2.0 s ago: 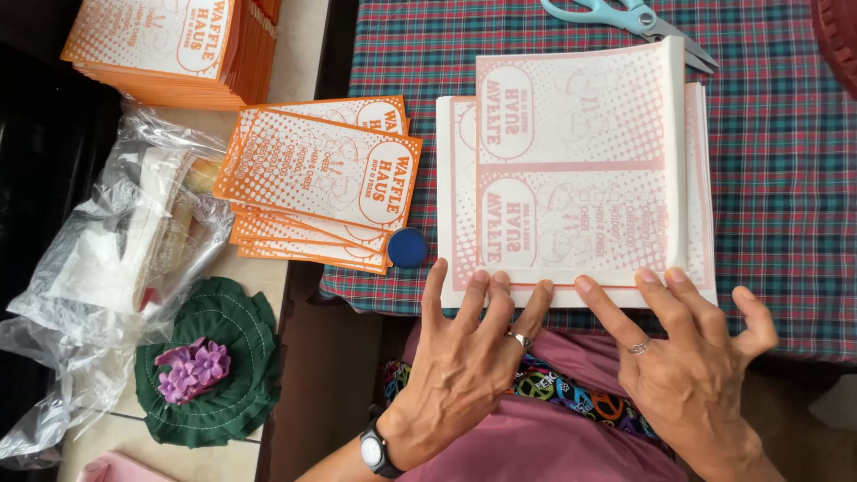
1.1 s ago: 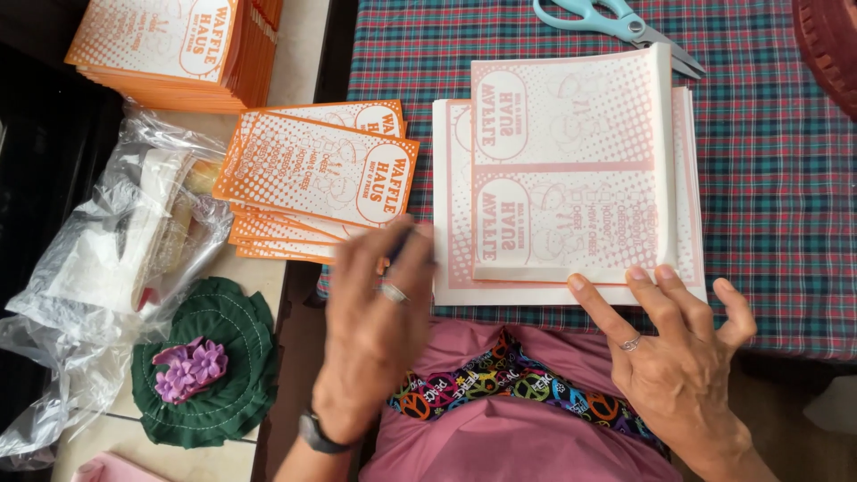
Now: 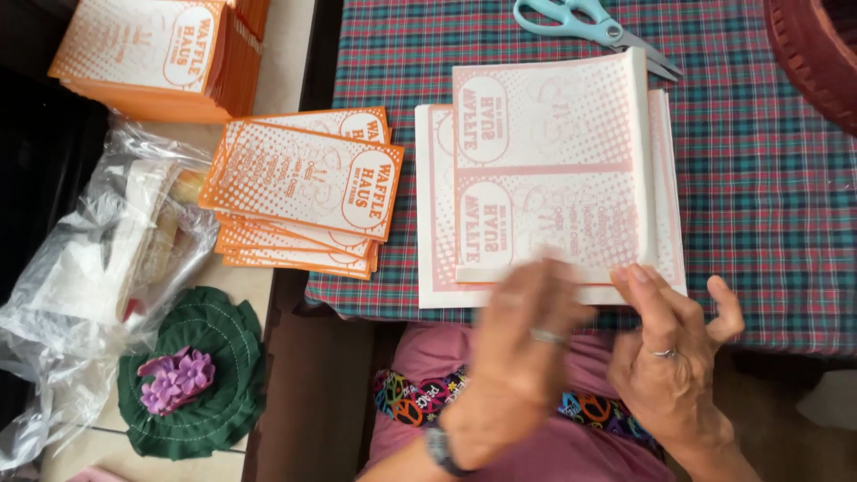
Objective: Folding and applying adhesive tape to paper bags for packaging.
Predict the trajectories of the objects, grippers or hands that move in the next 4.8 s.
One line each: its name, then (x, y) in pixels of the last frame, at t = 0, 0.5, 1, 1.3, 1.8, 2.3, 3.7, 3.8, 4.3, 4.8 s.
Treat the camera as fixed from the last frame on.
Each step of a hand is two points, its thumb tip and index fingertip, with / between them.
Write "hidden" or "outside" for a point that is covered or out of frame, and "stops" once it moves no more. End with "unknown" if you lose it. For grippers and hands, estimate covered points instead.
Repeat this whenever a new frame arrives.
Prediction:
small round blue-lidded jar: hidden hidden (431, 259) (448, 267) (479, 282) (515, 299) (760, 284) (715, 280) (616, 240) (629, 144)
folded Waffle Haus paper bag: (552, 169) (556, 164) (556, 165) (555, 167) (555, 169) (556, 170) (526, 198) (522, 199) (511, 250) (477, 289)
left hand: (542, 324)/(583, 305) (440, 260)/(426, 234) (449, 269)/(437, 241) (511, 305)/(531, 268) (629, 321)/(632, 273) (529, 319)/(546, 284) (577, 326)/(553, 302) (601, 338)/(614, 311) (613, 375)/(618, 350) (575, 419)/(576, 406)
right hand: (657, 320)/(634, 275) (663, 318)/(629, 280) (664, 319)/(633, 279) (676, 320)/(639, 278) (658, 312)/(656, 271) (637, 322)/(638, 265) (714, 273)/(752, 278) (674, 273)/(702, 277) (578, 252)/(599, 232) (610, 178)/(625, 139)

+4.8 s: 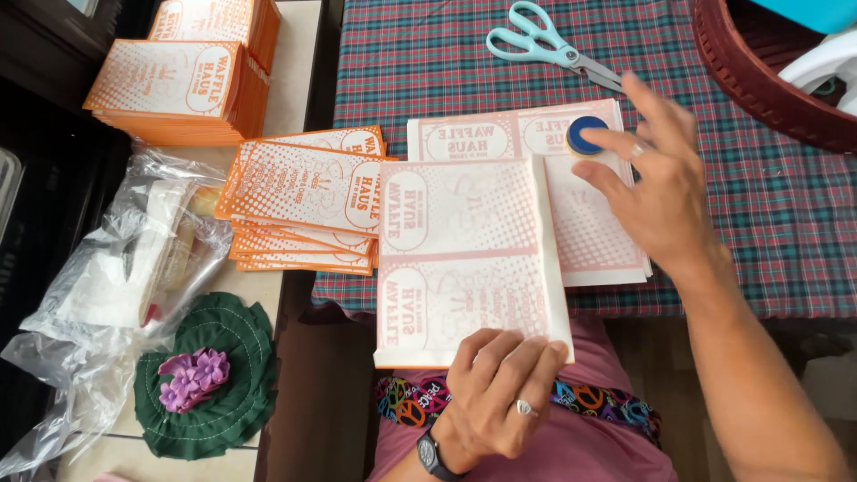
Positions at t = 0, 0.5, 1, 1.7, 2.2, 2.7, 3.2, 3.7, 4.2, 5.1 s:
folded Waffle Haus paper bag: (469, 257) (484, 284) (506, 323) (502, 325) (507, 328) (514, 327) (521, 332) (515, 169) (511, 181) (511, 180)
left hand: (559, 359)/(559, 347) (553, 339)/(563, 326) (531, 276)/(533, 253) (486, 270)/(487, 270) (501, 291)/(495, 283) (492, 287)/(489, 292) (508, 296)/(505, 296) (491, 264)/(499, 253) (473, 270)/(485, 260) (491, 254)/(490, 236)
right hand: (576, 168)/(585, 133) (570, 273)/(567, 244) (561, 307)/(554, 275) (574, 331)/(567, 321) (583, 339)/(576, 331) (584, 340)/(587, 310) (582, 338)/(589, 303) (593, 238)/(587, 238) (563, 250)/(550, 252) (563, 256)/(559, 252)

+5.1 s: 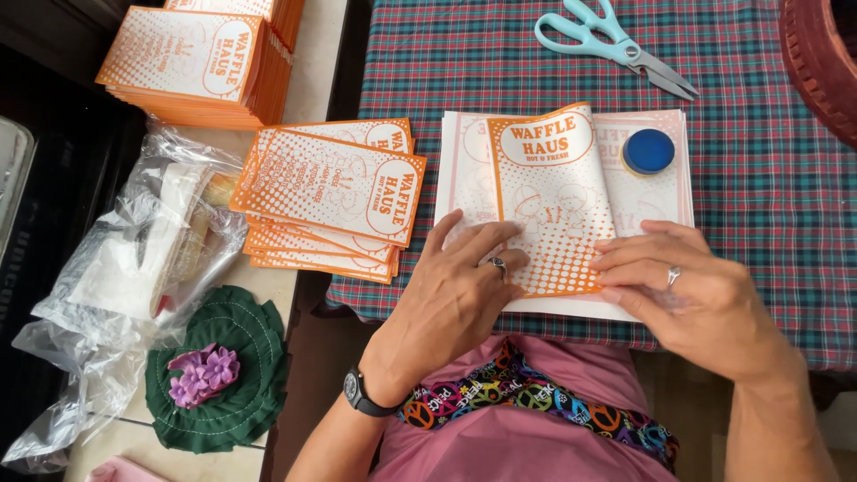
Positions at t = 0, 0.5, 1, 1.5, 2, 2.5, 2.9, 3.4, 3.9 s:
small round blue-lidded jar: (648, 151) (656, 154) (638, 277) (642, 278) (647, 273) (612, 235) (593, 126) (684, 266) (663, 267)
left hand: (522, 284)/(522, 264) (521, 289)/(524, 256) (525, 292)/(522, 256) (524, 292)/(525, 255) (525, 294)/(531, 257) (517, 295)/(584, 280) (519, 288)/(571, 250) (518, 285)/(538, 227) (501, 287)/(571, 265)
right hand: (602, 293)/(599, 289) (643, 169)/(664, 160) (613, 296)/(628, 257) (614, 303)/(633, 256) (618, 297)/(638, 256) (587, 258)/(599, 222) (572, 149)/(578, 102) (654, 284)/(675, 251) (631, 280)/(654, 249)

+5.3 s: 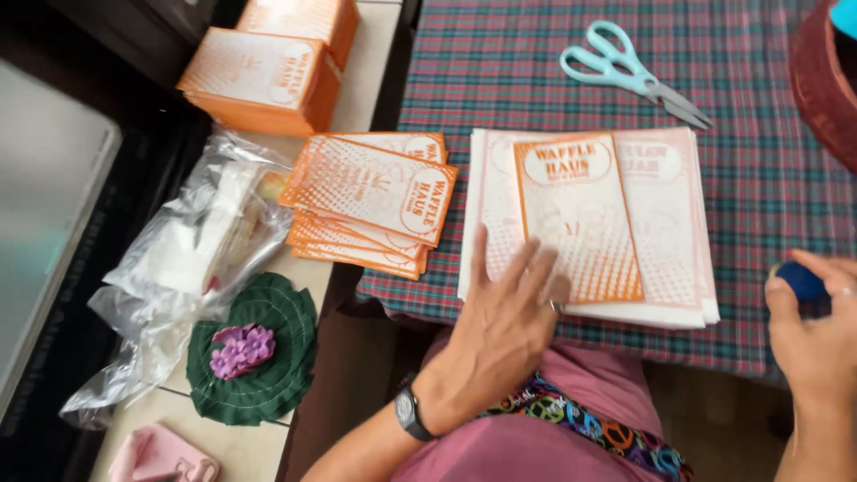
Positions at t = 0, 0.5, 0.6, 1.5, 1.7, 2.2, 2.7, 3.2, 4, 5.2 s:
folded Waffle Haus paper bag: (578, 220) (431, 149) (378, 139) (368, 177) stops
thin bunch of unfolded printed sheets: (588, 222) (588, 222) (588, 222) (589, 219) (593, 218) (595, 218) (596, 220) (611, 218) (599, 212) (592, 216)
left hand: (546, 308)/(560, 282) (342, 211)/(329, 195) (313, 162)/(291, 143) (501, 307)/(480, 260) (505, 305)/(486, 264) (527, 312)/(504, 266) (493, 288)/(496, 259) (507, 285)/(512, 258) (490, 270)/(490, 250) (593, 306)/(609, 289)
right hand: (778, 276)/(795, 254) (783, 284)/(793, 258) (779, 285)/(791, 260) (688, 331)/(716, 289) (688, 331)/(711, 292) (689, 326)/(714, 289) (687, 325)/(711, 290) (730, 316)/(746, 282) (729, 293)/(737, 266) (714, 297)/(718, 274)

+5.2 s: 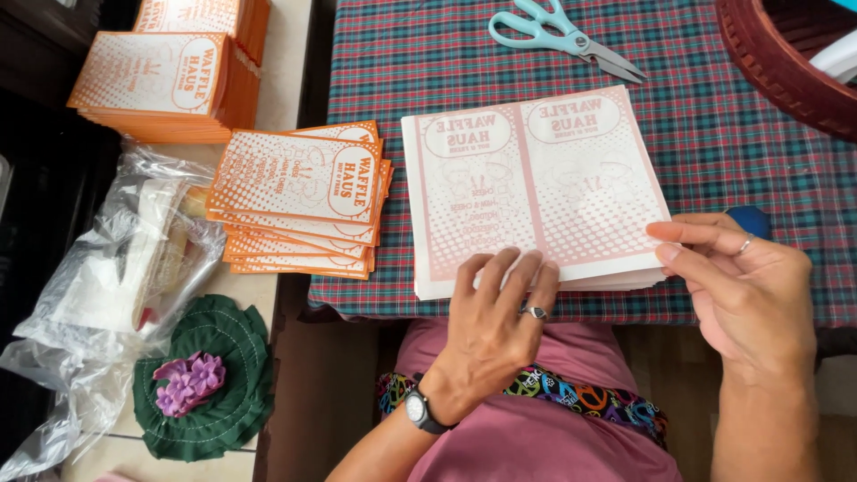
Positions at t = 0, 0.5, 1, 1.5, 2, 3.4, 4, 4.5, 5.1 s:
thin bunch of unfolded printed sheets: (533, 187) (533, 187) (530, 185) (524, 178) (531, 182) (579, 177) (568, 155) (581, 156) (577, 158)
left hand: (536, 284)/(552, 264) (536, 270)/(545, 260) (533, 272)/(538, 292) (516, 249)/(532, 255) (519, 256)/(540, 256) (461, 185)/(425, 148) (472, 193)/(465, 176) (477, 199)/(477, 191) (464, 189)/(467, 191)
right hand: (660, 255)/(662, 230) (660, 260)/(664, 232) (575, 277)/(579, 257) (629, 265)/(631, 264) (651, 266)/(658, 234) (689, 210)/(722, 170) (650, 195)/(691, 148) (637, 195)/(677, 152) (628, 202)/(658, 152)

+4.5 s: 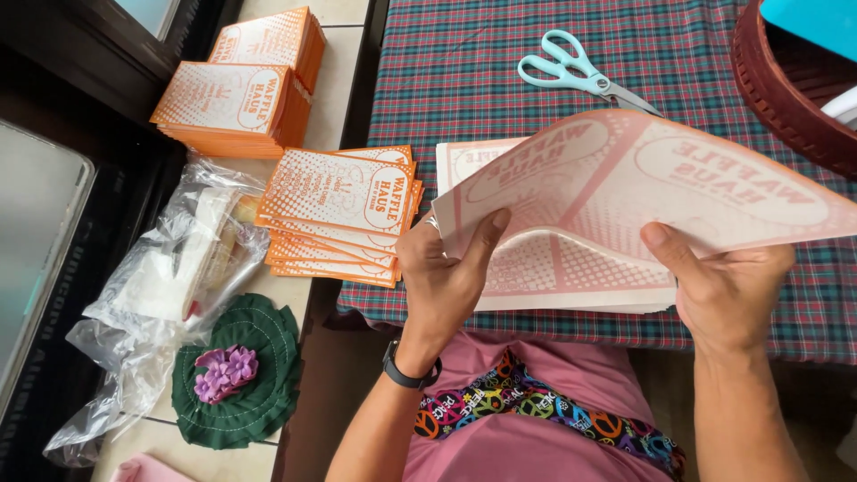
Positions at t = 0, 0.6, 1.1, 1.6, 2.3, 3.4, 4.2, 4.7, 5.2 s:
thin bunch of unfolded printed sheets: (599, 183) (595, 186) (596, 170) (595, 172) (598, 167) (555, 183) (574, 176) (577, 174) (562, 184)
left hand: (504, 216)/(504, 210) (492, 207)/(494, 210) (493, 203)/(486, 232) (492, 202)/(492, 198) (493, 201)/(494, 191) (475, 208)/(446, 253) (484, 211)/(482, 223) (489, 219)/(482, 209) (488, 209)/(416, 169)
right hand: (650, 222)/(688, 184) (641, 227)/(669, 184) (634, 221)/(674, 164) (640, 217)/(666, 190) (633, 216)/(662, 184) (653, 258)/(662, 240) (666, 245)/(684, 231) (658, 238)/(674, 222) (657, 240)/(669, 222)

